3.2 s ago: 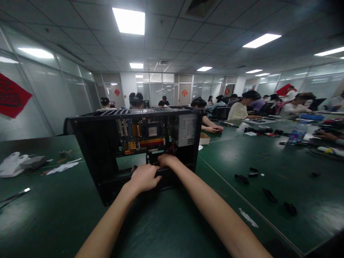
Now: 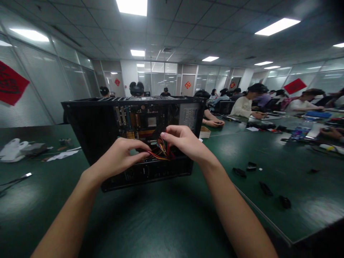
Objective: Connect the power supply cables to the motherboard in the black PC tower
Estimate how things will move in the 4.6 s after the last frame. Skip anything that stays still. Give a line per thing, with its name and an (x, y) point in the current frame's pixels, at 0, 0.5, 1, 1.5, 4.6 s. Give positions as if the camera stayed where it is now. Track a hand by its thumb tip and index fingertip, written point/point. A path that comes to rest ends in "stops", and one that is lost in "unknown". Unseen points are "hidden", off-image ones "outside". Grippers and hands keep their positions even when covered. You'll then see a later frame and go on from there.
bundle of multicolored power supply cables: (160, 150) (160, 151) (156, 155) (152, 152) (164, 146)
left hand: (149, 155)/(151, 154) (151, 153)/(147, 135) (149, 159)/(148, 134) (149, 163)/(148, 141) unknown
right hand: (159, 135)/(161, 141) (154, 142)/(155, 148) (147, 147)/(151, 155) (145, 149)/(150, 156) (157, 134)/(163, 141)

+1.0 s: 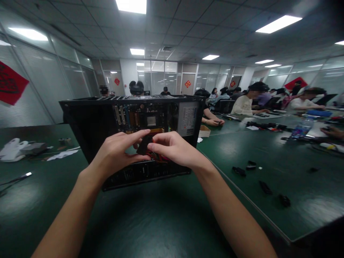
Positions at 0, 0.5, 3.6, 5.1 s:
bundle of multicolored power supply cables: (155, 154) (151, 151) (163, 145) (155, 146)
left hand: (149, 158)/(147, 133) (148, 162)/(147, 140) unknown
right hand: (146, 146)/(150, 154) (144, 148)/(149, 155) (156, 133)/(162, 140) (154, 148)/(151, 148)

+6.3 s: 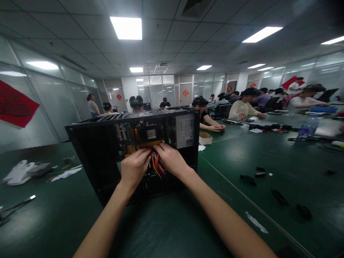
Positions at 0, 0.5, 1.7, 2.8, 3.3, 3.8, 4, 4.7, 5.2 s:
bundle of multicolored power supply cables: (155, 161) (156, 159) (155, 161) (154, 159) (153, 161) (154, 154) (153, 159) stops
left hand: (149, 156)/(151, 151) (144, 154)/(143, 152) (153, 159)/(159, 158) (147, 155)/(148, 152) (149, 154)/(150, 151) (148, 147)/(150, 144) (150, 148)/(151, 146) (150, 156)/(152, 156) (150, 155)/(150, 154)
right hand: (159, 153)/(154, 148) (163, 153)/(165, 156) (161, 153)/(161, 153) (165, 152)/(166, 150) (161, 152)/(162, 150) (163, 147)/(162, 147) (161, 150)/(161, 149) (165, 152)/(164, 150) (163, 155)/(163, 154)

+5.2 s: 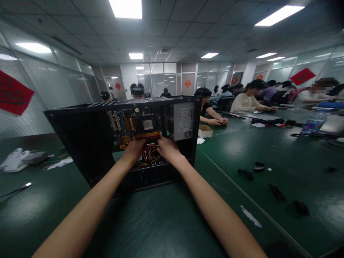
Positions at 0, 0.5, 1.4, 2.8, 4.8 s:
left hand: (145, 147)/(146, 146) (144, 149)/(144, 149) (145, 156)/(146, 157) (146, 148)/(147, 147) (145, 147)/(148, 147)

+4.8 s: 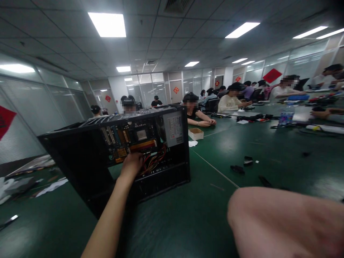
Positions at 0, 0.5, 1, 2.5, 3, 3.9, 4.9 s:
left hand: (142, 158)/(144, 157) (142, 157)/(144, 156) (142, 157)/(144, 158) (142, 158)/(143, 157) (142, 158)/(143, 157) (140, 158)/(140, 159) (146, 180)/(144, 176)

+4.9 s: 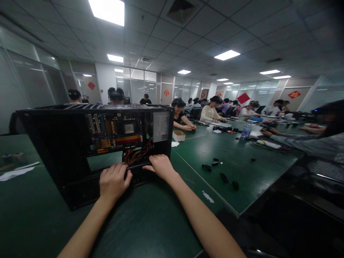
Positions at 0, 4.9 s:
left hand: (129, 170)/(127, 167) (99, 159)/(101, 163)
right hand: (142, 167)/(152, 162) (94, 197)/(87, 187)

